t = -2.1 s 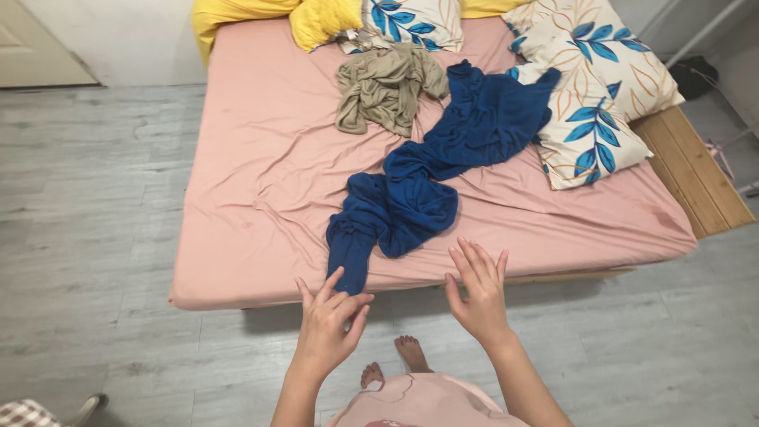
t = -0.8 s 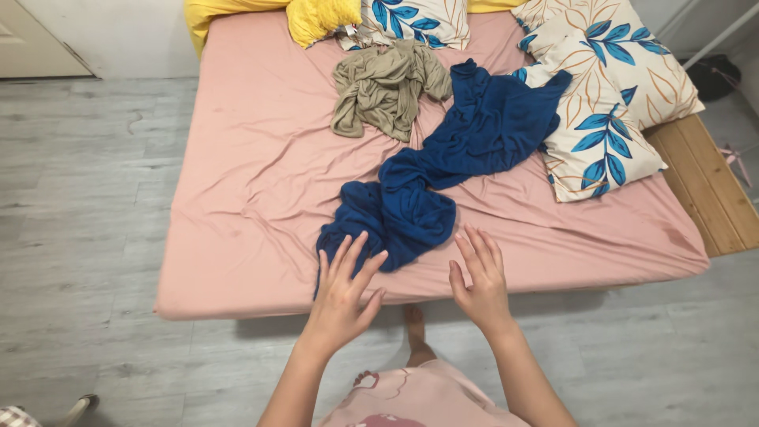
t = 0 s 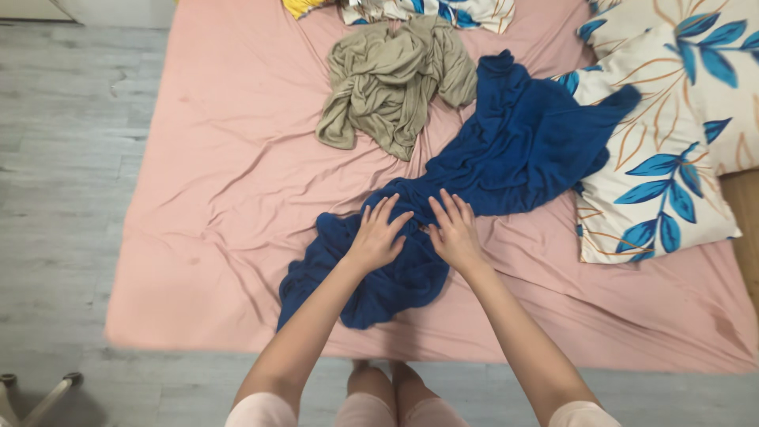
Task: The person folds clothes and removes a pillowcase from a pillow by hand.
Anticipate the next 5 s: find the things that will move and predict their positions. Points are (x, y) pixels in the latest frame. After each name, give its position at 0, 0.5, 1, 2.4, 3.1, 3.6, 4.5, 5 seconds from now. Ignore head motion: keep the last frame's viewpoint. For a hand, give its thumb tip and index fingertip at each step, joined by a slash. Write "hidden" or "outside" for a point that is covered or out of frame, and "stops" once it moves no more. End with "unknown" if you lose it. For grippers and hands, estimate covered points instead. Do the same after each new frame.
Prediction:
dark blue blanket: (445, 190) (454, 190) (451, 184) (344, 244) (147, 283) (85, 255) (69, 170) (120, 167)
left hand: (402, 240)/(411, 213) (412, 238)/(397, 189) (429, 228)/(428, 210) (303, 279)/(245, 252) (112, 315)/(84, 313) outside outside outside/(13, 155)
right hand: (433, 228)/(432, 198) (427, 222)/(430, 192) (443, 230)/(458, 188) (346, 226)/(337, 218) (227, 322)/(165, 250) (21, 225)/(12, 214) outside (26, 151)/(36, 119)

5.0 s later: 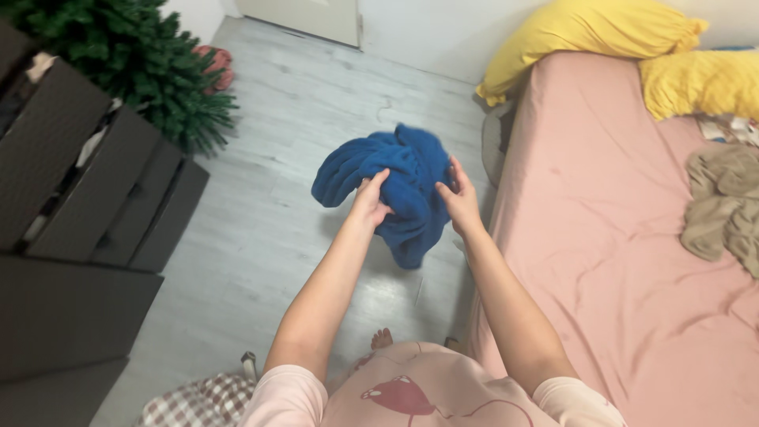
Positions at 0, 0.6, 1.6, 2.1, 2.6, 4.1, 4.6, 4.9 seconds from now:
dark blue blanket: (397, 187) (398, 213) stops
beige blanket: (723, 204) (723, 204) (723, 204) (723, 204) (723, 204) (709, 222) (749, 229) (749, 241)
left hand: (385, 168)/(382, 170) (426, 192)/(428, 183) (693, 363)/(694, 352) (727, 331)/(727, 320) (743, 298)/(734, 285) (649, 275)/(631, 254) (701, 314)/(696, 302) (695, 277)/(682, 280)
right hand: (437, 182)/(452, 156) (481, 213)/(484, 201) outside/(758, 415) outside outside (700, 278)/(703, 267) (702, 280)/(703, 264) (702, 322)/(696, 305)

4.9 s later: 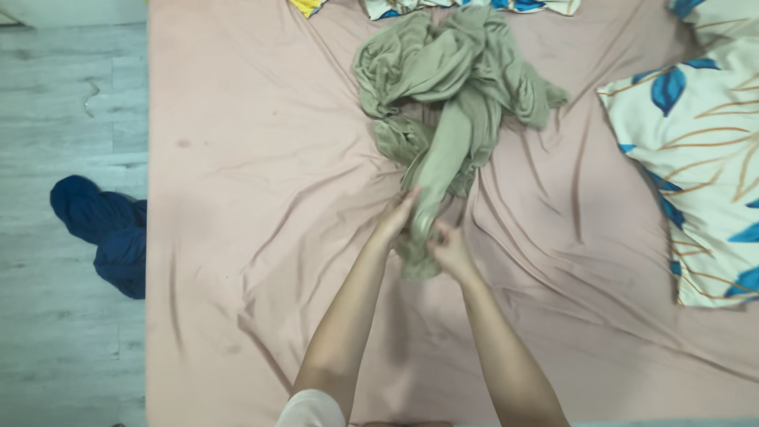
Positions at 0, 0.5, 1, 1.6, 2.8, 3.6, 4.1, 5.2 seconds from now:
beige blanket: (451, 119) (442, 171) (434, 203) (449, 239) (432, 315) (220, 399) (109, 393) outside
left hand: (413, 189)/(415, 191) (434, 279)/(444, 268) (410, 242)/(425, 252) (418, 354)/(425, 332) outside/(353, 386) outside/(188, 414) outside outside
right hand: (427, 242)/(421, 223) (458, 217)/(467, 205) (426, 325)/(415, 299) (458, 274)/(446, 253) (446, 325)/(440, 298) outside/(238, 386) (214, 303)/(195, 291) outside

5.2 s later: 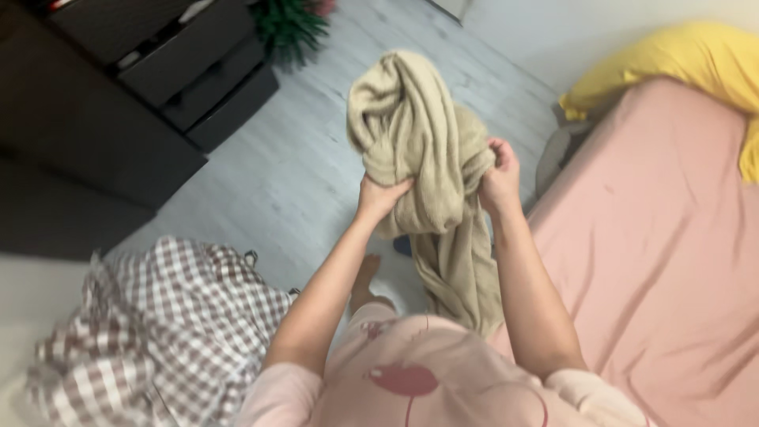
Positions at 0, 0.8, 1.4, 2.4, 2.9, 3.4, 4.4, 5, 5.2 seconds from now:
beige blanket: (427, 172) (439, 130) (492, 234) stops
bolster pillow in yellow case: (670, 53) (670, 53) (670, 53) (670, 53) (670, 53) (670, 53) (628, 143) (645, 148) (659, 143)
left hand: (411, 182)/(390, 159) (428, 142)/(411, 116) (447, 133)/(448, 115) (573, 96)/(580, 83) (595, 70)/(605, 57) (619, 72)/(626, 67) (604, 157)/(617, 135) (606, 148)/(622, 140) (625, 140)/(644, 133)
right hand: (472, 155)/(482, 144) (473, 156)/(487, 129) (493, 150)/(501, 138) (612, 125)/(616, 118) (623, 103)/(627, 99) (635, 111)/(639, 109) (627, 160)/(634, 168) (648, 159)/(655, 187) (665, 159)/(662, 188)

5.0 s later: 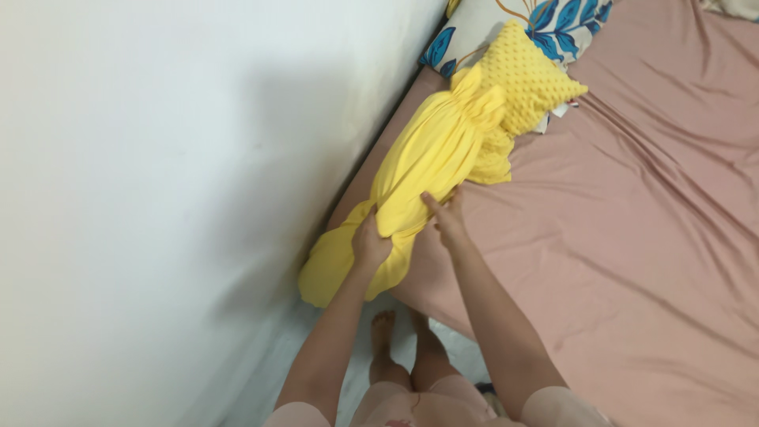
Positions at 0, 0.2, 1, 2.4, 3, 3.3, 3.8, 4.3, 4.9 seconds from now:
bolster pillow in yellow case: (406, 190) (427, 194) (626, 252) (692, 299) (732, 319) (708, 307) (714, 310) (713, 309) (701, 308)
left hand: (386, 230)/(373, 202) (411, 235)/(400, 203) (472, 306)/(449, 242) (725, 293)/(725, 285) (733, 294)/(744, 308) (715, 334)/(717, 332) (731, 315)/(726, 316) (711, 352)/(720, 343) (720, 361)/(714, 353)
right hand: (426, 192)/(452, 183) (453, 194)/(472, 191) (676, 272)/(679, 249) (677, 346)/(680, 337) outside outside outside outside outside

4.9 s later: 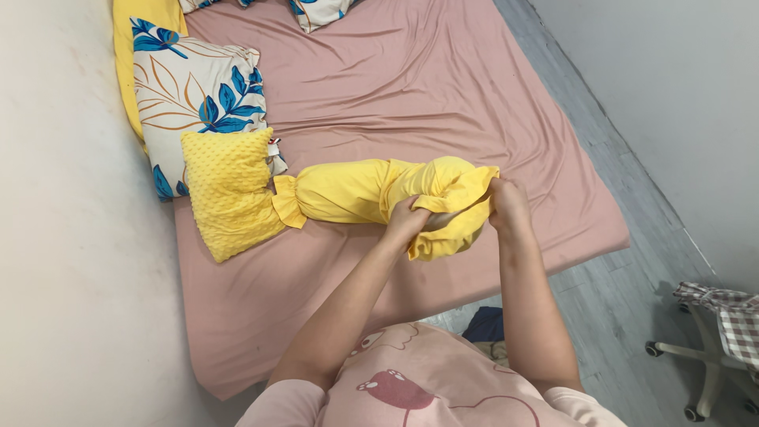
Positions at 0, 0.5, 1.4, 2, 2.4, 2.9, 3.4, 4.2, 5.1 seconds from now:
bolster pillow in yellow case: (385, 193) (379, 193) (374, 201) (371, 204) (369, 209) (376, 201) (390, 195) (390, 197) (375, 216)
left hand: (432, 204)/(433, 199) (421, 181)/(419, 178) (408, 190)/(423, 191) (430, 195)/(436, 199) (434, 185)/(419, 187) (430, 181)/(417, 165) (453, 226)/(455, 223) (440, 246)/(444, 246) (430, 197)/(428, 189)
right hand: (488, 179)/(478, 172) (468, 187)/(459, 185) (460, 202)/(468, 188) (433, 219)/(456, 203) (432, 227)/(446, 221) (466, 178)/(471, 179) (477, 153)/(479, 155) (480, 136)/(483, 137) (451, 204)/(471, 227)

